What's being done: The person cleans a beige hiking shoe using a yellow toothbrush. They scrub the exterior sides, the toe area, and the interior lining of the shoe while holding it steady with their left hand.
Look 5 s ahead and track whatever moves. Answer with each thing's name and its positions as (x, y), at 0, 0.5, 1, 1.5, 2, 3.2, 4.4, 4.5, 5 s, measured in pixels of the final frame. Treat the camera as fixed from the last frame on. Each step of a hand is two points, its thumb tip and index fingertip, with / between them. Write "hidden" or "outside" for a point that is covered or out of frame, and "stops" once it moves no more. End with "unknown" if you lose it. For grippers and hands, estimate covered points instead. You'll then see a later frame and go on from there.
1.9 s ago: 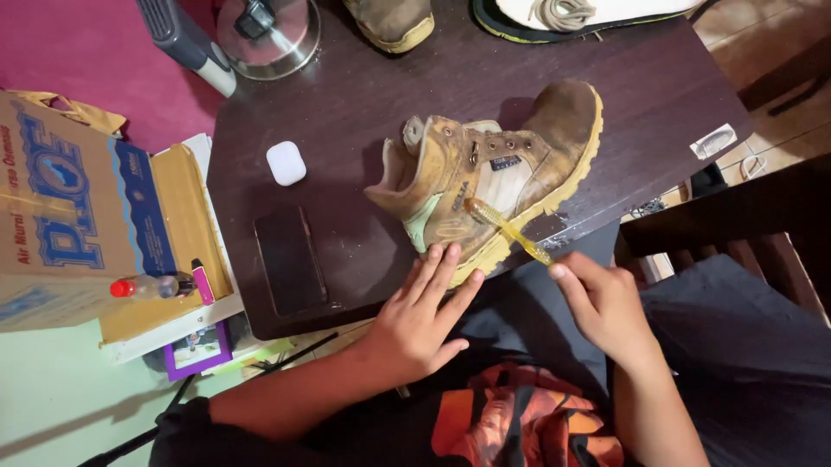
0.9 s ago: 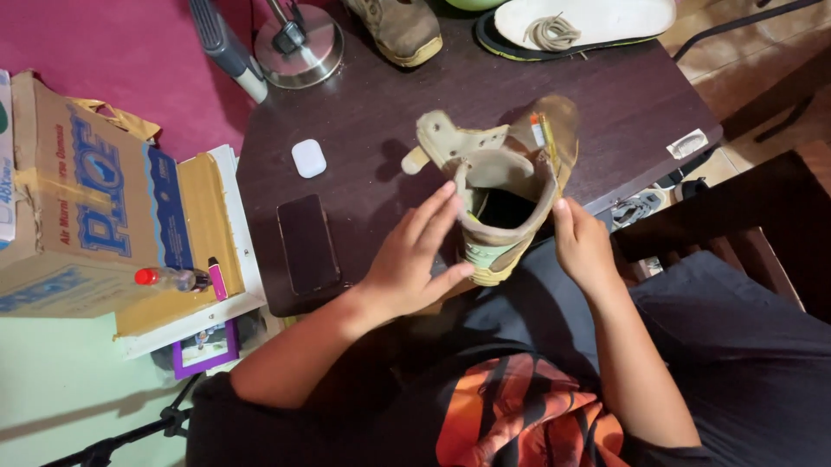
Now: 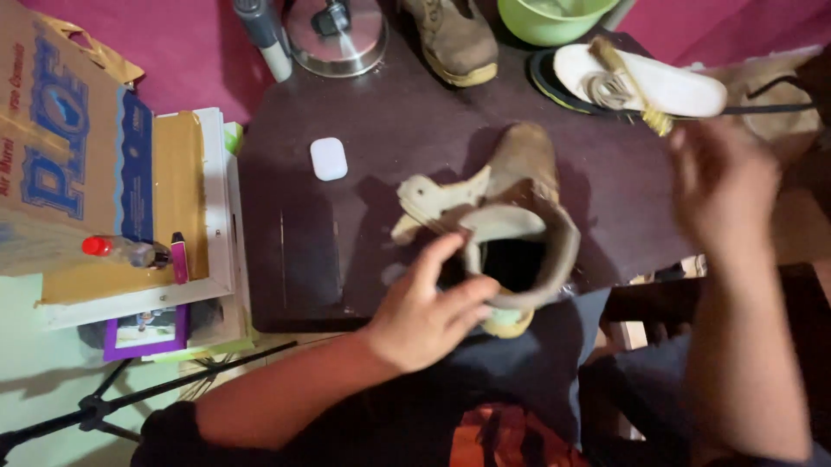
beige hiking shoe: (506, 227) (509, 211) (493, 226) (499, 240) (514, 257) (484, 227) (504, 238) (498, 240) (493, 231)
yellow toothbrush: (636, 91) outside (696, 112) (596, 288) (591, 234) (492, 190) (527, 175) (514, 195) (514, 176)
left hand: (484, 308)/(490, 287) (497, 297)/(508, 271) (495, 339)/(465, 277) (464, 290)/(471, 276) (480, 294)/(450, 274) (445, 247)/(392, 184) (450, 261)/(440, 202) (449, 263)/(430, 212) (437, 267)/(441, 217)
right hand: (684, 136)/(682, 144) outside (676, 171)/(677, 174) (627, 283)/(628, 288) (581, 263)/(626, 199) (521, 176)/(548, 161) (550, 161)/(578, 154) (536, 187)/(576, 172) (541, 166)/(569, 157)

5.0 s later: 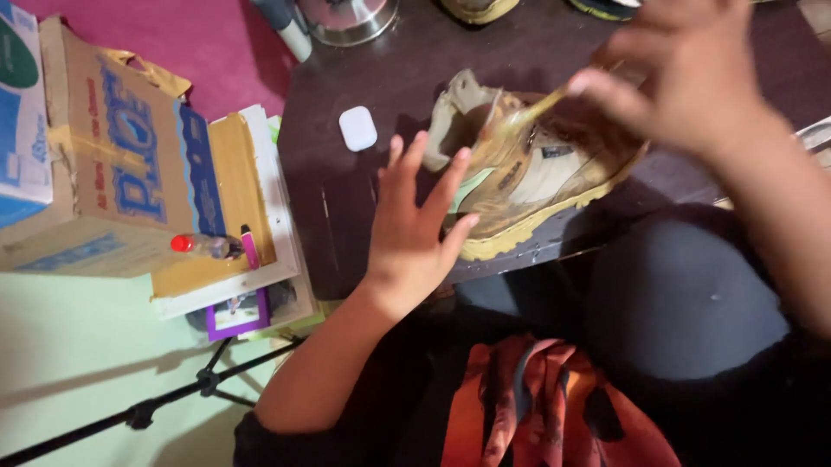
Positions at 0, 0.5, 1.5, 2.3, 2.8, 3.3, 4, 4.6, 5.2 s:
beige hiking shoe: (526, 166) (544, 166) (536, 168) (525, 167) (525, 167) (525, 167) (523, 168) (536, 169) (534, 165)
yellow toothbrush: (545, 104) (554, 99) (565, 101) (539, 135) (550, 113) (548, 100) (545, 115) (557, 131) (557, 122)
left hand: (472, 214)/(466, 159) (481, 226)/(453, 159) (491, 251)/(455, 162) (487, 244)/(446, 154) (487, 244)/(447, 156) (486, 249)/(447, 157) (484, 247)/(448, 158) (492, 257)/(468, 173) (490, 259)/(458, 167)
right hand: (573, 85)/(607, 69) (586, 77)/(623, 64) (595, 73)/(613, 77) (566, 121)/(597, 104) (573, 96)/(615, 90) (580, 80)/(620, 76) (577, 94)/(622, 82) (583, 111)/(614, 102) (586, 104)/(614, 96)

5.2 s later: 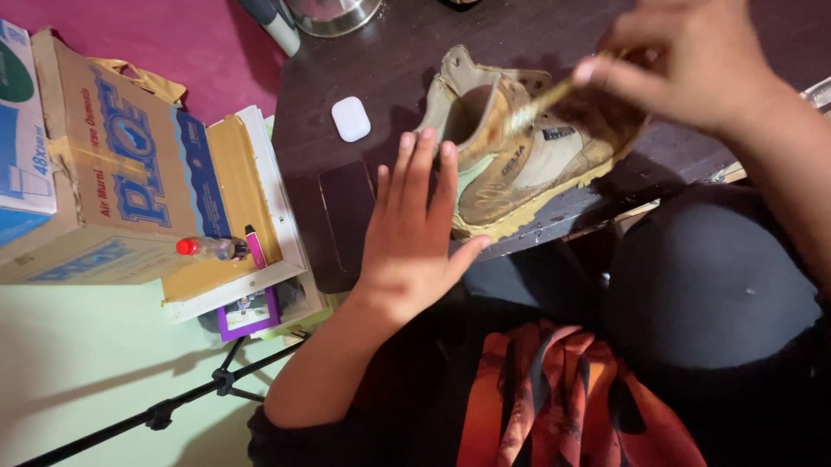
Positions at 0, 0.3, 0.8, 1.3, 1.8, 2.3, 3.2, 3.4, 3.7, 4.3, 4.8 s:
beige hiking shoe: (530, 143) (533, 145) (529, 145) (542, 150) (553, 148) (548, 150) (547, 145) (545, 142) (539, 146) (525, 148) (487, 155)
yellow toothbrush: (552, 97) (558, 54) (554, 93) (585, 89) (606, 119) (658, 93) (608, 133) (599, 142) (584, 117) (540, 123) (518, 155)
left hand: (490, 243)/(451, 149) (483, 234)/(447, 143) (483, 233)/(445, 143) (493, 253)/(481, 169) (514, 291)/(525, 211) (513, 294)/(526, 213) (515, 296)/(525, 211) (515, 295)/(525, 210) (512, 282)/(498, 185) (492, 248)/(472, 162) (476, 213)/(430, 128)
right hand: (580, 76)/(610, 67) (600, 32)/(626, 36) (590, 67)/(616, 59) (618, 60)/(631, 48) (624, 85)/(640, 76) (672, 57)/(648, 66) (590, 75)/(633, 90) (577, 86)/(627, 92) (589, 50)/(651, 74) (587, 102)/(626, 110) (550, 144)/(569, 108)

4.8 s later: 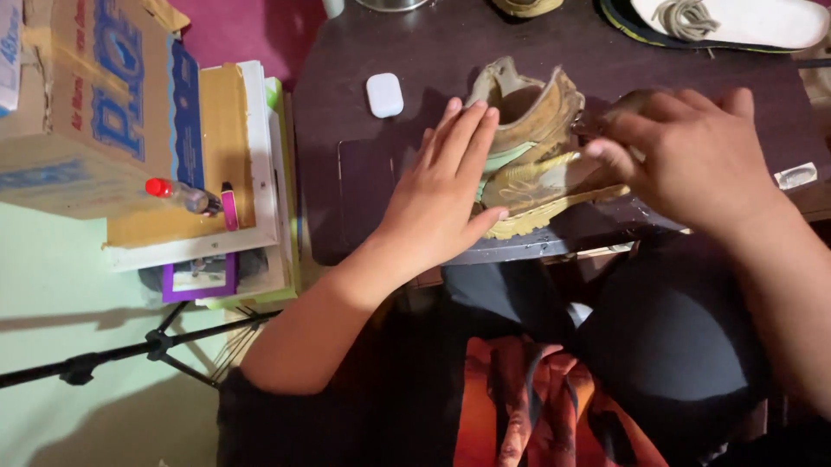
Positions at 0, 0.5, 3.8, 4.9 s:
beige hiking shoe: (535, 153) (539, 152) (579, 132) (552, 130)
yellow toothbrush: (552, 163) (573, 133) (643, 141) (623, 152)
left hand: (505, 208)/(492, 114) (491, 175)/(497, 109) (522, 180)/(524, 160) (540, 207)/(558, 171)
right hand: (589, 158)/(608, 132) (614, 125)/(643, 109) (677, 151)/(673, 133) (664, 152)/(681, 136)

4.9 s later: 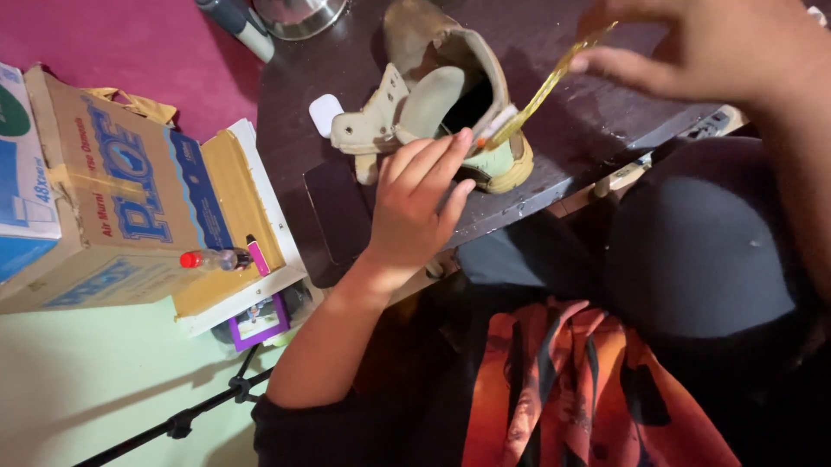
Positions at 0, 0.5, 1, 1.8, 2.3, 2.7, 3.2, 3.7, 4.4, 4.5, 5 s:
beige hiking shoe: (448, 101) (451, 98) (450, 91) (447, 90) (444, 95) (427, 99) (429, 101) (455, 99) (511, 117) (500, 117) (495, 112)
yellow toothbrush: (543, 91) (523, 108) (536, 84) (565, 49) (530, 97) (556, 66) (502, 105) (512, 135) (575, 118) (573, 107) (541, 89)
left hand: (470, 177)/(468, 138) (477, 186)/(466, 141) (482, 194)/(465, 142) (483, 200)/(463, 143) (489, 204)/(468, 141) (480, 205)/(453, 137) (448, 185)/(448, 142) (415, 176)/(438, 155) (475, 190)/(467, 164) (465, 181)/(464, 155) (471, 180)/(448, 127)
right hand: (578, 76)/(598, 50) (558, 85)/(564, 64) (567, 66)/(582, 43) (593, 48)/(605, 11) (546, 81)/(565, 52) (581, 54)/(597, 30) (531, 79)/(537, 62) (537, 111)/(531, 81) (587, 98)/(587, 66) (594, 84)/(596, 47) (573, 54)/(592, 40)

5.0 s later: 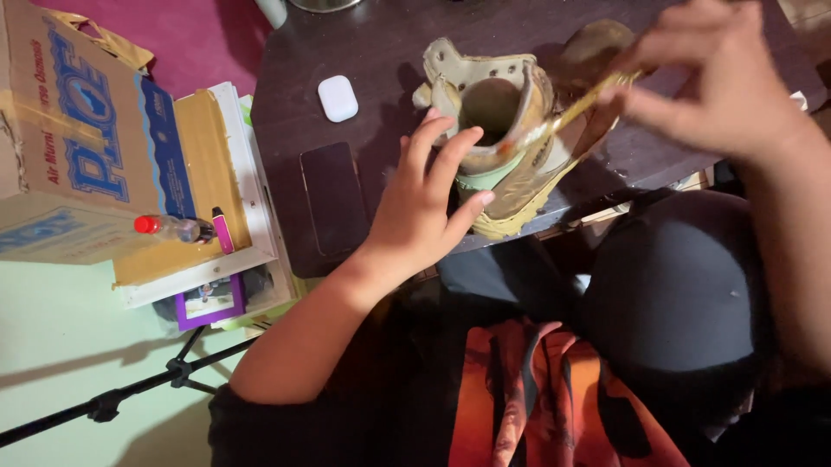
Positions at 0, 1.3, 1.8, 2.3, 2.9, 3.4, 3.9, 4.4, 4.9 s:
yellow toothbrush: (569, 115) (570, 76) (569, 73) (567, 94) (580, 64) (580, 67) (577, 81) (572, 90) (568, 83)
left hand: (487, 193)/(477, 135) (470, 182)/(449, 115) (470, 181)/(447, 115) (472, 185)/(452, 119) (472, 183)/(452, 117) (471, 186)/(450, 118) (470, 187)/(462, 121) (469, 188)/(463, 120) (466, 183)/(480, 128)
right hand: (608, 87)/(626, 78) (600, 82)/(608, 73) (599, 80)/(609, 67) (604, 77)/(612, 70) (613, 68)/(624, 62) (611, 71)/(631, 70) (606, 83)/(612, 74) (602, 88)/(608, 79) (606, 76)/(623, 75)

